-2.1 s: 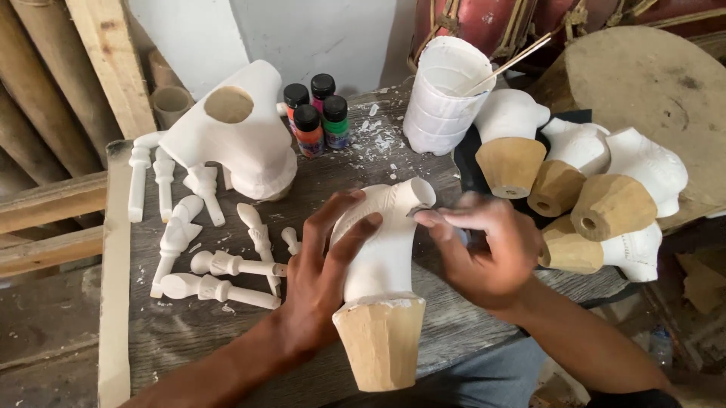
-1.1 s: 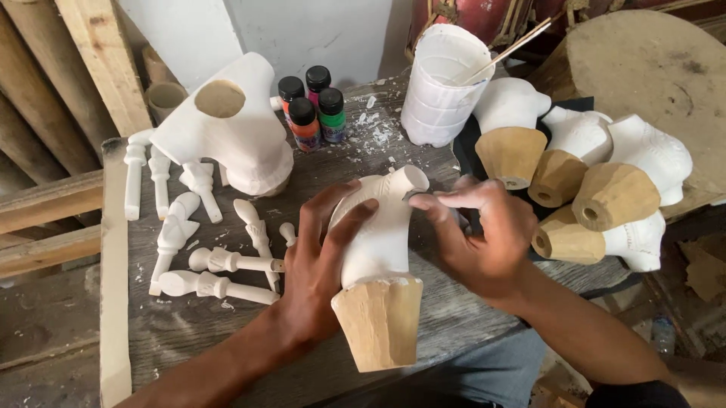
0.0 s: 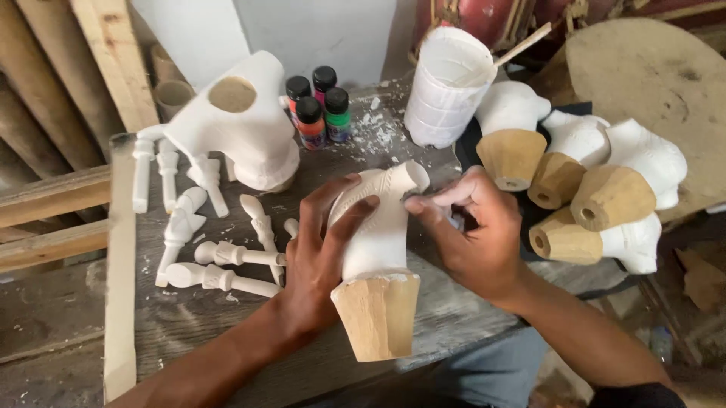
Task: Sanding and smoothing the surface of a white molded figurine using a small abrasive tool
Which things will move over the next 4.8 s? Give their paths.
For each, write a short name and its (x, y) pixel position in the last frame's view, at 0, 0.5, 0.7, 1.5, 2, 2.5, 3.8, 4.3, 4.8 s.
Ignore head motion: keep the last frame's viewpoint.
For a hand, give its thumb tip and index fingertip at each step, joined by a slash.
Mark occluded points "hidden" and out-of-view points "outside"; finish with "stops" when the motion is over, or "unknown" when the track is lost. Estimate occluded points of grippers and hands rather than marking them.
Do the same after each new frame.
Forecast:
white carved puppet torso with wooden base: (377, 256) (377, 254) (379, 259) (382, 258) (379, 258) (374, 259) (383, 268) (386, 264) (390, 261)
small folded gray sandpaper: (411, 197) (413, 198) (416, 196) (416, 195) (404, 207) (412, 206) (417, 227) (416, 218) (440, 200)
left hand: (382, 256)/(369, 200) (394, 263)/(372, 198) (359, 237)/(372, 198) (353, 246)/(376, 203) (345, 231)/(369, 197) (394, 270)/(363, 201) (362, 231)/(369, 209) (375, 227)/(384, 218) (395, 226)/(398, 220)
right hand: (414, 204)/(434, 207) (424, 199)/(431, 197) (431, 207)/(439, 200) (423, 208)/(439, 202) (407, 217)/(420, 214) (415, 216)/(432, 219) (418, 232)/(442, 225) (419, 226)/(439, 224) (449, 203)/(462, 223)

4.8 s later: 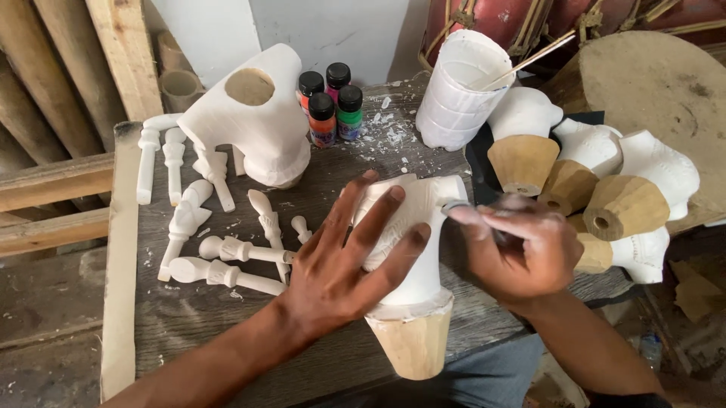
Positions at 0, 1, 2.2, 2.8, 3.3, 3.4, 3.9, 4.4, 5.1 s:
white carved puppet torso with wooden base: (407, 267) (403, 236) (373, 204) (383, 227) (392, 232) (395, 231) (393, 222) (399, 233) (401, 232)
small folded gray sandpaper: (456, 206) (455, 180) (485, 174) (475, 215) (424, 264) (423, 263) (447, 257) (457, 257) (461, 242)
left hand: (412, 231)/(419, 226) (367, 209)/(435, 217) (417, 247)/(382, 159) (431, 274)/(369, 154) (411, 276)/(376, 165) (417, 277)/(381, 160) (410, 259)/(370, 179) (423, 267)/(378, 185) (417, 264)/(377, 186)
right hand: (465, 210)/(477, 231) (455, 175)/(440, 179) (483, 172)/(483, 168) (473, 211)/(488, 194) (445, 285)/(470, 290) (444, 275)/(458, 275) (444, 248)/(453, 242) (476, 256)/(471, 237) (451, 237)/(462, 236)

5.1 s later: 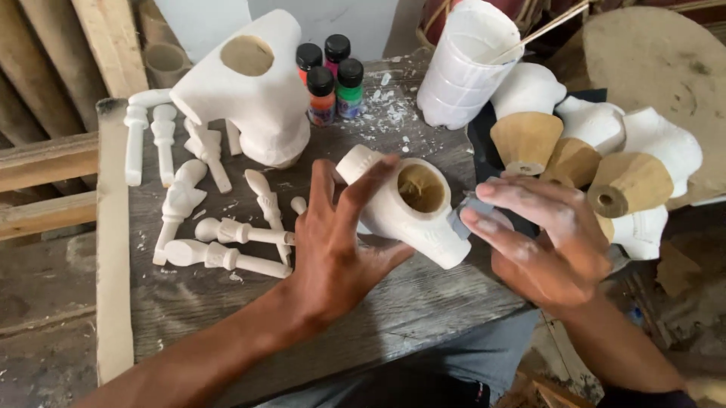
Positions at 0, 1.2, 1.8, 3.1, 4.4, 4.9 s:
white carved puppet torso with wooden base: (407, 207) (415, 218) (410, 220) (391, 203) (389, 169) (394, 173)
small folded gray sandpaper: (470, 215) (469, 202) (455, 206) (455, 175) (434, 171) (441, 167)
left hand: (422, 240)/(383, 159) (420, 246)/(393, 170) (427, 242)/(391, 167) (425, 234)/(389, 141) (430, 211)/(393, 113) (437, 215)/(405, 122)
right hand: (459, 211)/(472, 209) (470, 215)/(467, 207) (453, 217)/(459, 215) (455, 189)/(445, 175) (436, 157)/(468, 187) (443, 156)/(463, 188)

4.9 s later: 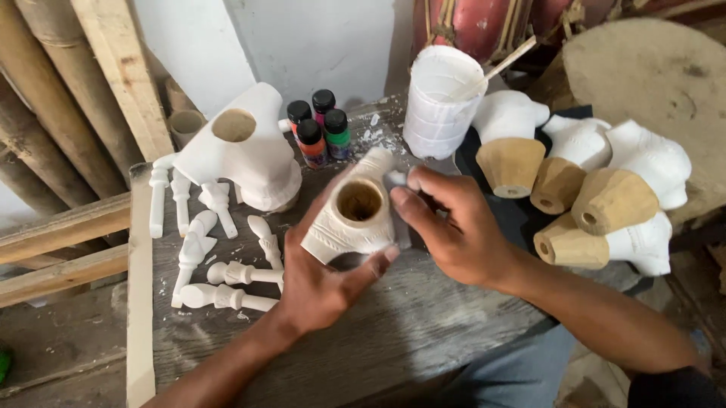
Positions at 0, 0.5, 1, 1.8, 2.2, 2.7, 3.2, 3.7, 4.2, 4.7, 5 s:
white carved puppet torso with wooden base: (355, 213) (355, 214) (358, 217) (356, 212) (353, 209) (360, 215) (361, 217) (360, 213) (359, 208) (346, 223) (347, 230)
small folded gray sandpaper: (398, 204) (398, 200) (400, 202) (401, 205) (399, 220) (405, 199) (405, 205) (404, 200) (405, 199) (394, 224) (387, 235)
left hand: (397, 249)/(362, 168) (394, 248)/(362, 166) (394, 253)/(363, 170) (392, 249)/(363, 165) (387, 251)/(358, 171) (391, 256)/(368, 171) (394, 258)/(369, 171) (397, 252)/(371, 168) (393, 250)/(368, 174) (385, 248)/(306, 142) (380, 239)/(324, 170)
right hand: (396, 195)/(423, 221) (395, 189)/(427, 216) (398, 190)/(432, 214) (397, 198)/(426, 223) (395, 210)/(406, 232) (401, 187)/(437, 213) (402, 196)/(425, 221) (401, 191)/(418, 219) (406, 189)/(437, 217) (392, 209)/(422, 244) (383, 220)/(397, 262)

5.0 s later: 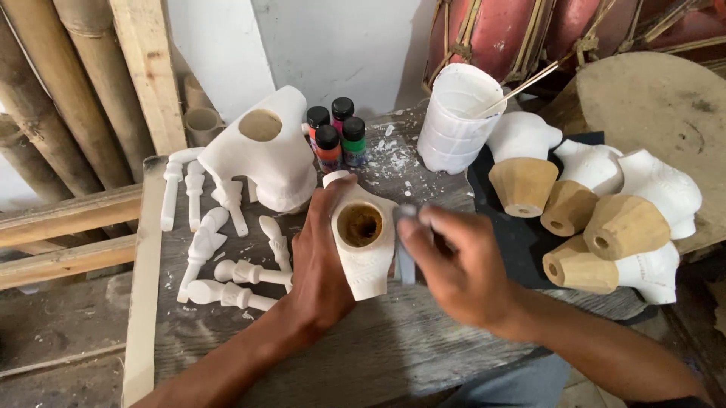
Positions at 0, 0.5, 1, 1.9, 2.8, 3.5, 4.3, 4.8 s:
white carved puppet torso with wooden base: (363, 236) (371, 239) (375, 241) (374, 242) (377, 241) (378, 242) (380, 244) (374, 219)
small folded gray sandpaper: (405, 243) (412, 255) (415, 245) (418, 246) (418, 241) (419, 241) (441, 188) (453, 167)
left hand: (394, 247)/(345, 175) (388, 238)/(346, 187) (393, 242)/(352, 185) (389, 240)/(349, 188) (391, 239)/(352, 189) (396, 244)/(357, 188) (410, 264)/(335, 186) (411, 253)/(346, 163)
right hand: (403, 227)/(413, 270) (408, 232)/(434, 275) (412, 221)/(442, 269) (413, 233)/(427, 265) (411, 223)/(436, 258) (414, 226)/(424, 255) (440, 184)/(455, 212) (440, 187)/(464, 184)

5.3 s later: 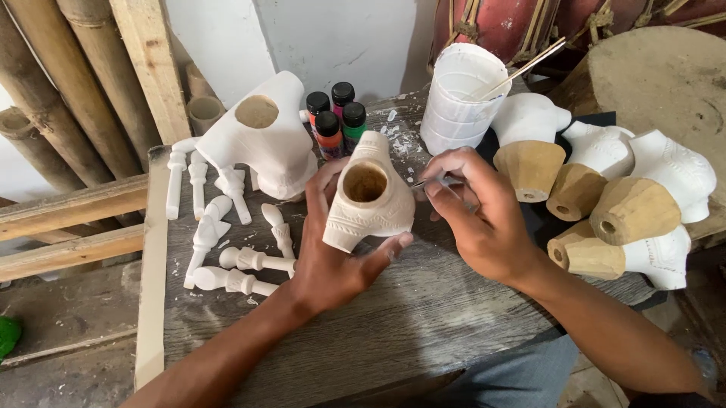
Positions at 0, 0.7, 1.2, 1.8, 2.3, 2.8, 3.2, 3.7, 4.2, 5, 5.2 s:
white carved puppet torso with wooden base: (371, 197) (365, 183) (371, 182) (378, 186) stops
small folded gray sandpaper: (433, 184) (424, 193) (420, 211) (429, 225) (428, 223) (433, 217) (426, 225) (422, 229) (425, 229) (426, 229) (441, 213)
left hand: (405, 238)/(349, 165) (389, 215)/(359, 162) (403, 221)/(394, 195) (412, 237)/(387, 200) (408, 233)/(381, 197) (404, 236)/(374, 198) (403, 233)/(377, 191) (391, 231)/(373, 201) (404, 232)/(384, 195) (409, 234)/(390, 192) (412, 232)/(390, 192)
right hand: (430, 186)/(423, 181) (421, 196)/(410, 189) (401, 211)/(411, 211) (397, 223)/(417, 223) (392, 221)/(418, 224) (402, 212)/(424, 218) (393, 221)/(413, 225) (386, 219)/(409, 224) (387, 228)/(411, 225) (388, 228)/(409, 229) (409, 208)/(430, 211)

